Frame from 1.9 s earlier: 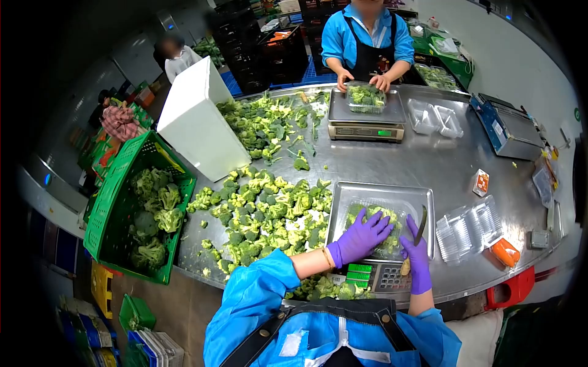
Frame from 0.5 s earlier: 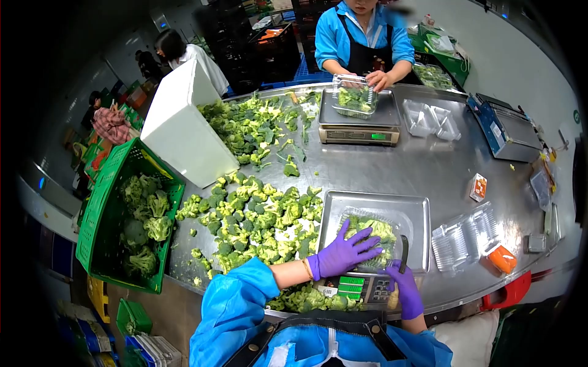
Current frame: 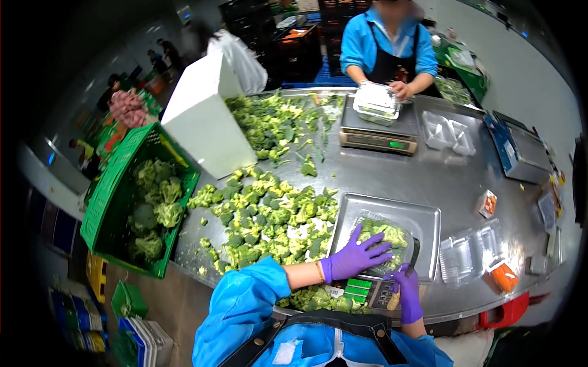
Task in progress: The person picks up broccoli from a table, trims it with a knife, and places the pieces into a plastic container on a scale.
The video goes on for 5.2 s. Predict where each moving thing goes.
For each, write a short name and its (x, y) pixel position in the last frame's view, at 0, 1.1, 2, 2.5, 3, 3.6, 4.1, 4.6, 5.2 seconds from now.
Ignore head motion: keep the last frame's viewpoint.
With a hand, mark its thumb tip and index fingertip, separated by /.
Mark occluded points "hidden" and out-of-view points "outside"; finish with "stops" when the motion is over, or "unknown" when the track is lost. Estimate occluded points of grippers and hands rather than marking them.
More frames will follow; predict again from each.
curved knife with wooden handle: (407, 272) (408, 270) (465, 245) (458, 269) (486, 274) (396, 279) (408, 275) (353, 284) (327, 282)
clear clamshell box full of broccoli: (381, 244) (367, 243) (465, 185) stops
open clear clamshell box: (471, 251) (471, 251) (471, 251) (470, 252) (473, 248) (374, 235) stops
broccoli floret: hidden hidden hidden hidden hidden hidden (229, 237) (278, 264) (289, 273)
left hand: (369, 261)/(391, 254) (341, 255)/(341, 250) (336, 263)/(348, 255) (349, 291)/(360, 278) (335, 292)/(345, 283) (294, 267)/(297, 261) (235, 239)/(229, 231) (262, 260)/(286, 250) (279, 274)/(292, 257)
right hand: (392, 273)/(398, 267) (395, 271)/(400, 266) (473, 225)/(470, 222) (455, 274)/(458, 273) (482, 270)/(480, 267) (386, 276)/(390, 263) (393, 265)/(393, 256) (337, 286)/(337, 273) (314, 293)/(315, 274)

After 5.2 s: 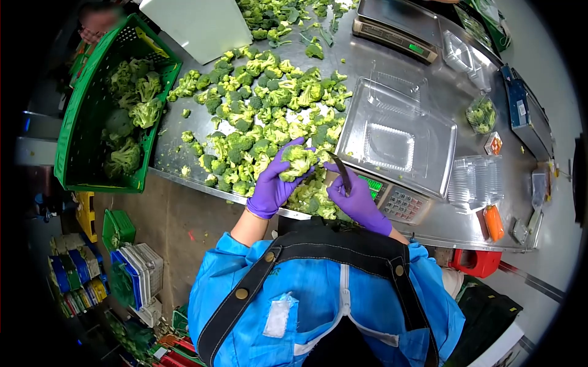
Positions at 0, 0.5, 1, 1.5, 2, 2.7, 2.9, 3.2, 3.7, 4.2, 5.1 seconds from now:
curved knife with wooden handle: (344, 176) (321, 183) (317, 187) (325, 184) (328, 181) (408, 154) (373, 161) (355, 162) (352, 166) (390, 163) (389, 164)
broccoli floret: (299, 161) (317, 171) (317, 174) (319, 169) (312, 180) (382, 146) stops
small cut broccoli piece: hidden hidden hidden hidden (322, 167) (416, 144) (410, 139) stops
broccoli floret: hidden hidden hidden hidden hidden hidden hidden (246, 151) (242, 153) (369, 153) (415, 160)
left hand: (287, 162)/(302, 141) (301, 182)/(323, 158) (307, 194)/(324, 163) (318, 184)/(326, 160) (311, 184)/(319, 168) (377, 159)/(371, 121) (270, 138)/(260, 120) (239, 148)/(238, 141) (255, 163)/(240, 139) (302, 168)/(289, 133) (247, 144)/(242, 130)
right hand: (327, 190)/(328, 166) (323, 191)/(338, 153) (320, 193)/(337, 153) (327, 183)/(336, 152) (327, 184)/(329, 161) (410, 156)/(413, 140) (376, 166)/(374, 147) (356, 171)/(352, 152) (352, 174)/(346, 159) (362, 163)/(379, 138) (367, 167)/(371, 149)

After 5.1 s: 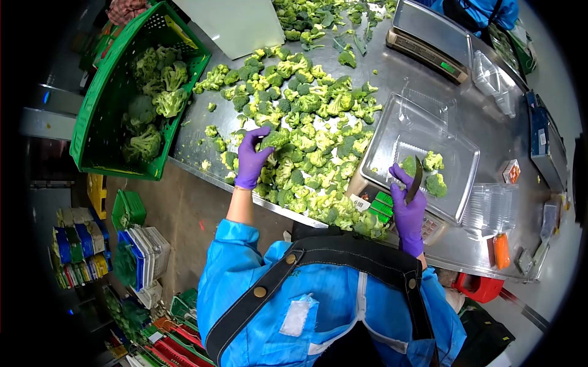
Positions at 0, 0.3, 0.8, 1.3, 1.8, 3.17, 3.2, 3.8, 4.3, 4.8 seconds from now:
curved knife with wooden handle: (413, 187) (397, 189) (444, 190) (453, 196) (459, 201) (426, 194) (426, 195) (396, 188) (441, 187) (408, 191)
broccoli floret: (274, 140) (310, 160) (413, 180) (420, 176) (420, 176) (420, 176) (420, 176) (420, 176) hidden hidden
broccoli floret: hidden hidden hidden hidden (278, 103) (423, 153) (423, 153) (423, 153) hidden hidden
pale broccoli florets: hidden hidden hidden hidden hidden (259, 113) (257, 113) (375, 173) (423, 163) (418, 161)
left hand: (273, 148)/(270, 134) (298, 153)/(313, 142) (347, 169)/(361, 164) (284, 122)/(276, 110) (285, 109)/(278, 96) (257, 115)/(250, 107) (255, 116)/(248, 107) (368, 170)/(370, 147) (396, 155)/(406, 131) (260, 106)/(260, 91)
right hand: (391, 187)/(397, 169) (378, 192)/(384, 170) (422, 179)/(433, 166) (438, 183)/(444, 173) (445, 186)/(449, 177) (407, 187)/(408, 175) (407, 187)/(407, 175) (369, 197)/(383, 172) (423, 186)/(447, 166) (390, 188)/(395, 170)

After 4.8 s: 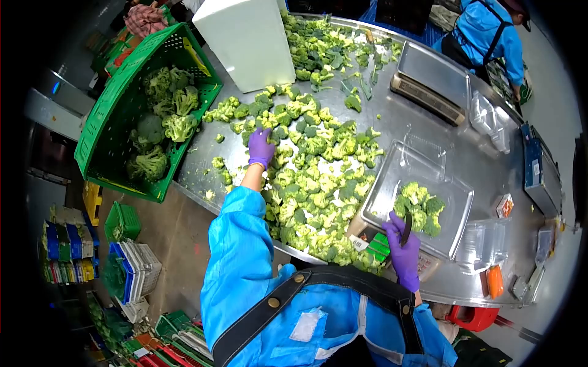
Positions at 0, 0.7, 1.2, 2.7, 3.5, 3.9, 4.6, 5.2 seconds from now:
curved knife with wooden handle: (405, 233) (425, 233) (455, 242) (390, 227) (468, 238) (470, 244) (428, 230) (419, 252)
broccoli floret: (265, 125) (347, 143) (429, 201) (418, 195) hidden hidden hidden hidden
broccoli floret: hidden hidden hidden (321, 154) (410, 212) (414, 219) hidden hidden
broccoli floret with stalk: hidden hidden hidden (314, 134) (446, 223) (451, 229) (399, 238) (397, 229)
left hand: (268, 143)/(269, 129) (332, 141)/(344, 136) (428, 209)/(433, 190) (304, 150)/(322, 134) (405, 222)/(415, 198) (395, 200)/(401, 173) (402, 248)/(412, 227) (402, 240)/(408, 215)
right hand: (389, 231)/(394, 214) (409, 227)/(419, 209) (447, 228)/(455, 217) (370, 237)/(362, 224) (460, 231)/(458, 220) (462, 237)/(462, 224) (423, 235)/(413, 218) (405, 244)/(415, 229)

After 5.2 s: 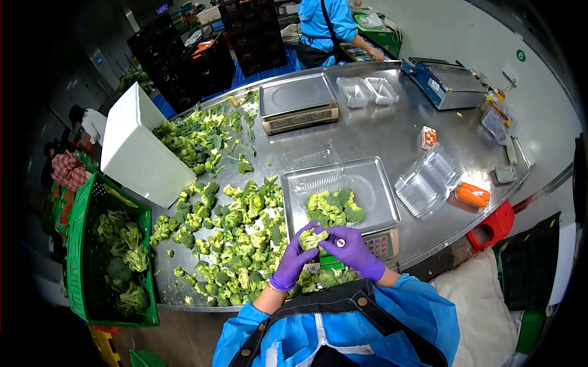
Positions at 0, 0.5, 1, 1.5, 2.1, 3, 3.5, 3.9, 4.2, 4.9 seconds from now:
curved knife with wooden handle: (338, 242) (297, 261) (291, 263) (357, 191) (381, 177) (371, 199) (371, 203) (369, 201) (370, 205) (389, 202)
broccoli floret with stalk: (312, 239) (292, 263) (278, 271) (355, 188) (336, 186) stops
broccoli floret: hidden hidden hidden hidden hidden hidden hidden (227, 212) (214, 209) (349, 208)
left hand: (314, 244)/(312, 222) (291, 268)/(296, 258) (274, 276)/(275, 263) (290, 261)/(297, 246) (284, 256)/(292, 246) (227, 219)/(226, 213) (232, 215)/(221, 205) (231, 215)/(222, 213) (206, 213)/(207, 203) (348, 220)/(350, 200)
right hand: (320, 245)/(319, 229) (311, 259)/(289, 239) (293, 275)/(282, 245) (354, 195)/(359, 172) (366, 185)/(366, 166) (351, 201)/(350, 192) (351, 205)/(349, 195) (349, 206)/(347, 197) (350, 207)/(348, 199) (369, 201)/(366, 194)

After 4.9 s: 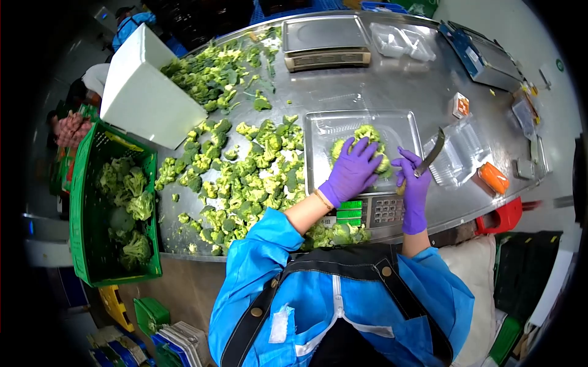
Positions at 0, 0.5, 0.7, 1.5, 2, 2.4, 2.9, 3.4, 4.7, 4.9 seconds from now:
curved knife with wooden handle: (424, 165) (421, 163) (421, 162) (335, 179) (302, 215) (301, 222) (304, 224) (303, 221) (357, 174) (370, 170)
large broccoli floret: hidden (250, 157) (250, 157) (304, 203) (290, 200) (296, 204) (292, 213) (296, 211) (287, 209) (281, 207)
cut broccoli piece: hidden hidden hidden hidden hidden hidden hidden hidden (326, 189) (347, 167)
left hand: (376, 176)/(383, 154) (254, 170)/(245, 159) (239, 165)/(236, 156) (281, 211)/(295, 187) (290, 224)/(285, 194) (293, 231)/(290, 193) (291, 238)/(284, 198) (292, 237)/(292, 202) (288, 224)/(290, 195) (288, 219)/(283, 198)
right hand: (403, 159)/(400, 150) (401, 157)/(400, 148) (399, 156)/(397, 147) (315, 203)/(316, 185) (305, 222)/(309, 209) (304, 230)/(312, 219) (302, 234)/(313, 225) (300, 229)/(317, 225) (336, 191)/(331, 180) (354, 177)/(355, 159)

